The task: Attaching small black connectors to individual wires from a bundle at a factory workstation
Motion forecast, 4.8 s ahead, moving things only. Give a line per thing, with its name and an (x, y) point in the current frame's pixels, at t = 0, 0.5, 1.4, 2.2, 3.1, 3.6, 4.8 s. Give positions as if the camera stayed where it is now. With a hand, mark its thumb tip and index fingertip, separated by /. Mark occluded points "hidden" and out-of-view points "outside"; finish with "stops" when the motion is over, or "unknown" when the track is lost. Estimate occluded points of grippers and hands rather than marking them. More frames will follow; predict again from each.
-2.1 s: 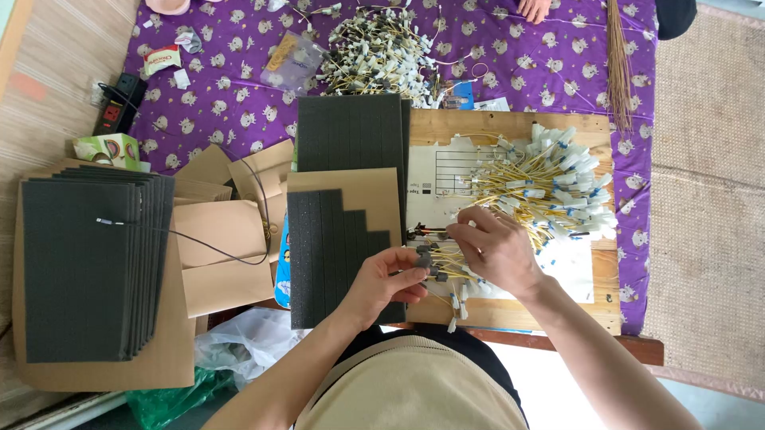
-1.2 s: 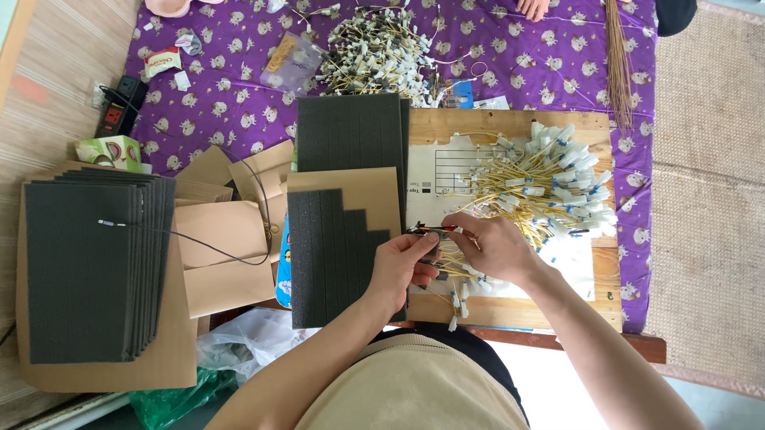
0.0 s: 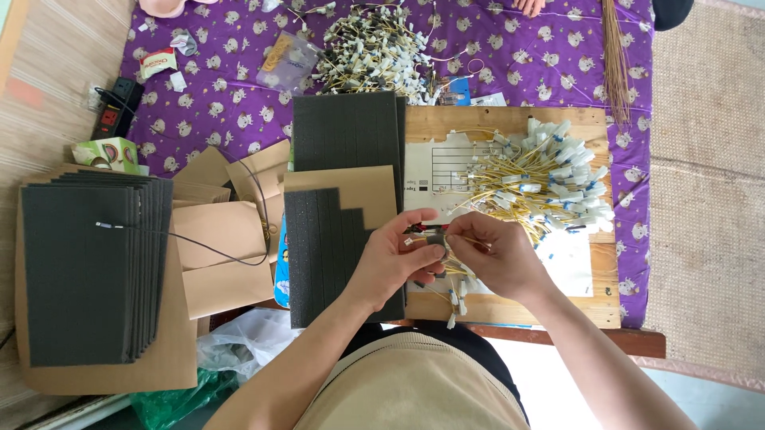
yellow wire with white connectors: hidden hidden hidden hidden (469, 169) (473, 147) (444, 215)
small dark foam strip: (353, 219) (353, 219) (353, 219) (353, 219) (353, 219) (345, 221) (399, 238)
left hand: (444, 254)/(437, 218) (416, 231)/(420, 201) (438, 256)/(439, 246) (333, 208)/(335, 204) (348, 230)/(360, 211) (355, 235)/(341, 218) (401, 254)/(393, 250)
right hand: (454, 240)/(447, 238) (449, 244)/(445, 244) (482, 214)/(475, 212) (465, 202)/(449, 186) (448, 172)/(438, 182) (471, 141)/(466, 143) (435, 227)/(435, 223)

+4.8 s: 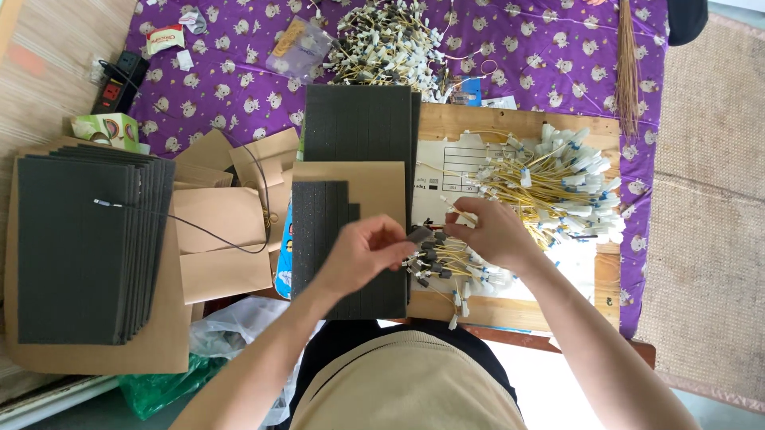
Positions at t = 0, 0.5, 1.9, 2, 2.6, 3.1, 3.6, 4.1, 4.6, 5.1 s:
yellow wire with white connectors: (459, 215) (455, 226) (463, 229) (463, 232) (462, 228) (459, 240) hidden hidden hidden hidden
small dark foam strip: (418, 235) (444, 234) (452, 225) (455, 232) (452, 225) hidden hidden hidden hidden hidden
left hand: (415, 252)/(406, 247) (446, 241)/(437, 247) (421, 203)/(455, 216) (448, 234)/(457, 217) (410, 198)/(431, 186) (456, 247)/(457, 213) (438, 256)/(447, 237) (421, 216)/(423, 217) (353, 197)/(366, 178) (347, 214)/(332, 195)
right hand: (450, 227)/(449, 223) (457, 232)/(452, 226) (470, 235)/(466, 230) (466, 233)/(464, 226) (470, 236)/(469, 236) (473, 235)/(459, 247) (487, 206)/(478, 186) (454, 224)/(447, 222) (454, 226)/(453, 223) (456, 227)/(457, 225)

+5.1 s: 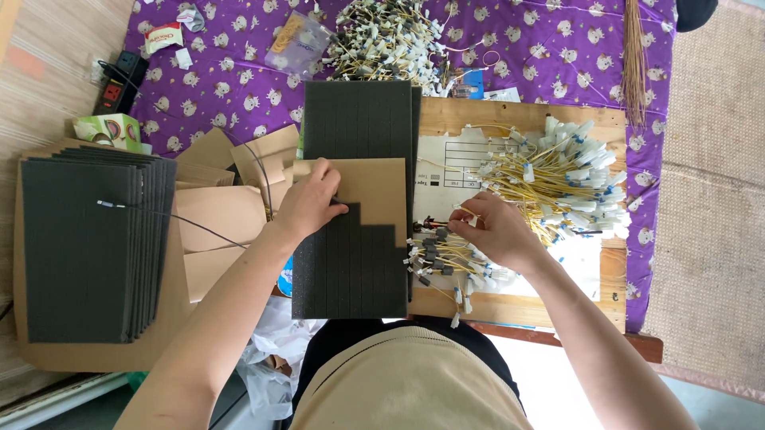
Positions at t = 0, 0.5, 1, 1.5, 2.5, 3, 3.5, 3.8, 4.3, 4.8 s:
yellow wire with white connectors: (448, 223) (450, 222) (450, 222) (457, 225) (460, 226) (459, 237) (463, 253) hidden hidden hidden
small dark foam strip: (335, 195) (432, 245) (440, 236) (447, 230) (448, 224) (445, 237) (447, 246) hidden hidden hidden
yellow wire with white connectors: hidden hidden hidden hidden hidden hidden hidden (522, 233) (449, 228) (449, 223)
left hand: (344, 212)/(328, 194) (432, 254)/(423, 234) (439, 237)/(435, 237) (444, 224)/(437, 244) (448, 232)/(445, 219) (436, 231)/(445, 211) (453, 257)/(460, 227) (439, 252)/(442, 245) (450, 235)/(451, 224) (394, 216)/(395, 209)
right hand: (454, 224)/(455, 222) (456, 226)/(452, 223) (456, 227)/(453, 223) (460, 224)/(457, 222) (469, 232)/(467, 230) (465, 242)/(466, 245) (457, 245)/(457, 251) (520, 190)/(514, 171) (458, 233)/(445, 217) (453, 224)/(454, 222)

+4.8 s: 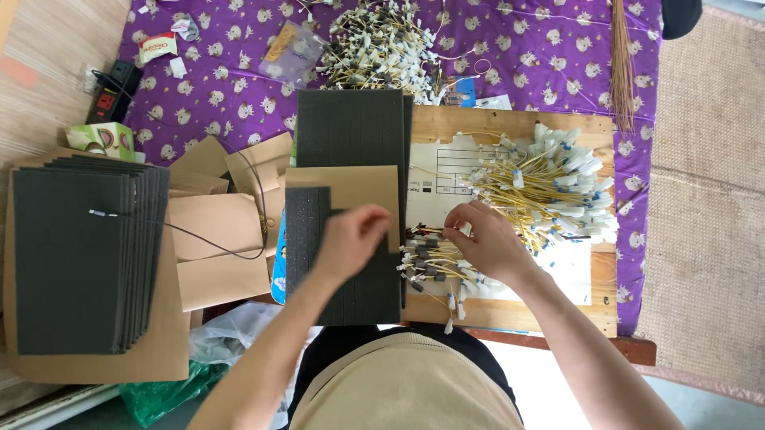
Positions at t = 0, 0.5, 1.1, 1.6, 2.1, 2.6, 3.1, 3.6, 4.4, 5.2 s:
yellow wire with white connectors: (442, 229) (445, 232) (442, 231) (443, 229) (446, 230) (453, 229) (455, 239) (455, 243) hidden hidden
small dark foam strip: (319, 197) (320, 202) (407, 246) (435, 243) (435, 244) (436, 228) (444, 245) (439, 245) hidden hidden
left hand: (388, 223)/(390, 217) (329, 220)/(320, 202) (407, 259)/(395, 251) (437, 246)/(431, 245) (441, 230)/(434, 243) (416, 218)/(452, 237) (449, 261)/(440, 227) (417, 236)/(423, 201) (436, 257)/(451, 252) (396, 226)/(394, 224)
right hand: (447, 231)/(447, 229) (448, 232)/(451, 230) (451, 231)/(447, 229) (451, 230)/(446, 229) (452, 233)/(444, 230) (457, 234)/(452, 231) (465, 244)/(458, 241) (458, 246)/(451, 245) (505, 221)/(499, 187) (447, 232)/(441, 217)

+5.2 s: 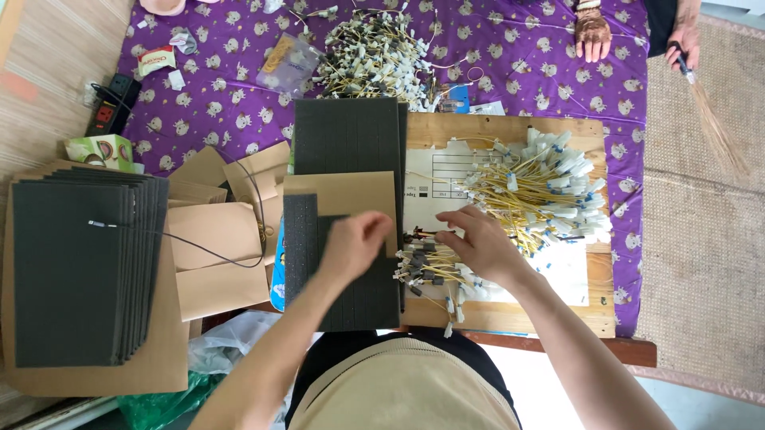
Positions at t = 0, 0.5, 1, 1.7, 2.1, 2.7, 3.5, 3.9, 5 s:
yellow wire with white connectors: (438, 233) (439, 233) (437, 232) (439, 230) (439, 232) (441, 231) (455, 240) (453, 247) hidden
small dark foam strip: (306, 204) (308, 209) (424, 250) (431, 241) (434, 248) (432, 246) (442, 241) (440, 245) hidden
left hand: (393, 229)/(391, 227) (318, 229)/(306, 206) (424, 264)/(412, 252) (432, 245)/(428, 244) (434, 246)/(428, 249) (436, 234)/(428, 244) (443, 255)/(442, 229) (408, 217)/(426, 204) (514, 265)/(518, 259)
right hand: (443, 233)/(437, 220) (444, 234)/(438, 222) (449, 238)/(438, 233) (450, 235)/(439, 232) (450, 236)/(440, 233) (449, 241)/(438, 233) (460, 244)/(457, 242) (455, 250)/(452, 251) (316, 356)/(316, 359)

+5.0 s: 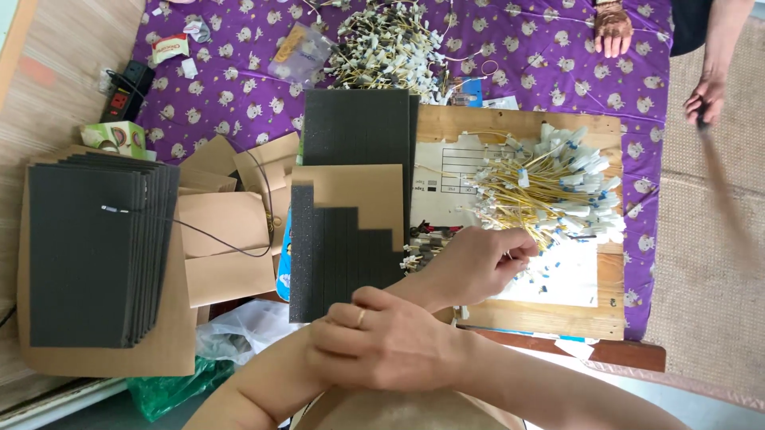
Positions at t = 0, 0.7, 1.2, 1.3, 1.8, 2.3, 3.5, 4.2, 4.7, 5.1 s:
yellow wire with white connectors: hidden hidden (455, 149) (461, 141) (448, 228) (448, 225) (461, 226) (465, 238) (461, 238) (468, 240)
small dark foam strip: (302, 196) (302, 196) (307, 196) (307, 198) (332, 196) (438, 238) (445, 224) (450, 237) (447, 235) (455, 239)
left hand: (524, 263)/(529, 258) (400, 242)/(399, 238) (310, 217)/(312, 189) (311, 217)/(306, 195) (334, 201)/(323, 198) (435, 244)/(432, 240) (419, 222)/(449, 234) (458, 246)/(440, 219) (422, 217)/(440, 209) (452, 258)/(447, 199)
right hand: (320, 348)/(321, 350) (443, 174)/(442, 161) (444, 151)/(444, 148) (455, 151)/(456, 141) (449, 232)/(449, 229) (457, 231)/(449, 228) (465, 227)/(461, 227) (469, 245)/(463, 242) (469, 243)/(459, 242) (471, 244)/(465, 243)

